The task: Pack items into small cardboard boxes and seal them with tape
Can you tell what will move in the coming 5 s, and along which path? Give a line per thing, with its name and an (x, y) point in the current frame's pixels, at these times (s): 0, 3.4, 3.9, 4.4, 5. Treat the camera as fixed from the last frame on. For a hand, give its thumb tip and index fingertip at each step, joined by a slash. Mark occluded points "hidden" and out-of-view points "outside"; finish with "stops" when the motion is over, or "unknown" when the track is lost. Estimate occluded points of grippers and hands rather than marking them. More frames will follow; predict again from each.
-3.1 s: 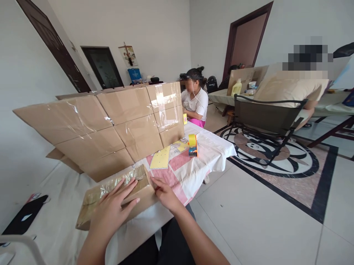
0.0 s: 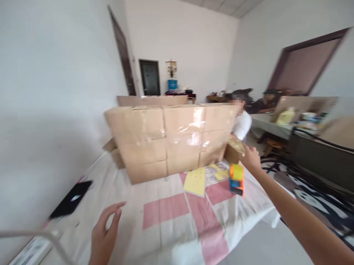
small sealed cardboard box with white label: (235, 151) hidden (242, 156) stops
small cardboard box with taped flaps: hidden (175, 222) (189, 243) (191, 250) (178, 227)
purple tissue pack: hidden (257, 185) (196, 180) (192, 203) (179, 207)
left hand: (118, 211)/(121, 209) (156, 204)/(155, 201) (175, 254)/(175, 233) outside/(188, 242) (164, 233)/(156, 205)
right hand: (235, 153)/(239, 147) (264, 206)/(257, 178) (195, 202)/(205, 161) (191, 229)/(199, 175) (182, 231)/(183, 189)

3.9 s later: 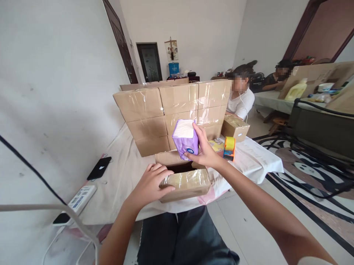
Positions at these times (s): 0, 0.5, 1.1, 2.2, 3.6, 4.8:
small cardboard box with taped flaps: (183, 180) (184, 183) (177, 177) (177, 174) (179, 174) (182, 174)
purple tissue pack: (186, 139) (182, 152) (175, 158) hidden (183, 170) hidden
left hand: (173, 185)/(173, 175) (178, 198)/(181, 179) (167, 179)/(161, 165) (163, 179)/(157, 183) (151, 172)/(151, 159) (180, 177)/(178, 171)
right hand: (186, 154)/(192, 123) (181, 166)/(187, 134) (177, 173)/(177, 146) unknown

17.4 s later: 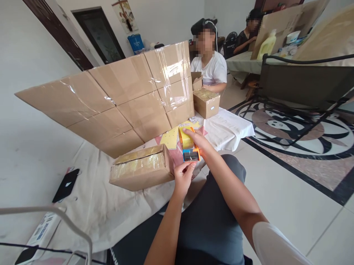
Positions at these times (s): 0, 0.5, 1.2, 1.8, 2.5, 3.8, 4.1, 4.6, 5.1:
orange and blue tape dispenser with yellow roll: (189, 145) (203, 125) stops
strip of clear tape: (190, 163) (203, 160) (163, 161) (136, 170) (144, 152) hidden hidden hidden hidden
left hand: (193, 159)/(195, 160) (210, 163)/(209, 170) (161, 162)/(166, 163) (125, 174)/(131, 166) (152, 166)/(132, 152) (161, 165)/(158, 157) stops
right hand: (181, 127)/(182, 133) (206, 115)/(201, 121) (177, 131)/(177, 132) (138, 177)/(135, 179) (149, 148)/(152, 149) (194, 112)/(197, 100) (184, 124)/(182, 122) (188, 120)/(186, 122) (187, 120)/(186, 119)

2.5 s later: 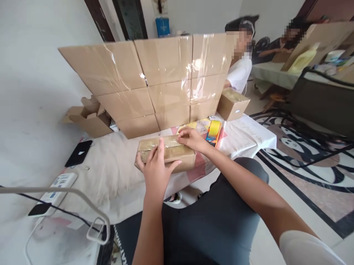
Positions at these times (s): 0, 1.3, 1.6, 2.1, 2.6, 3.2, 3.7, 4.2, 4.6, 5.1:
left hand: (176, 158)/(161, 138) (185, 158)/(184, 150) (186, 156)/(184, 148) stops
right hand: (175, 139)/(177, 140) (222, 113)/(228, 102) (205, 123)/(203, 121) (210, 120)/(208, 121) (211, 119)/(210, 119) (211, 123)/(209, 118) (211, 124)/(210, 120) (210, 123)/(208, 122) (209, 129)/(205, 126) unknown

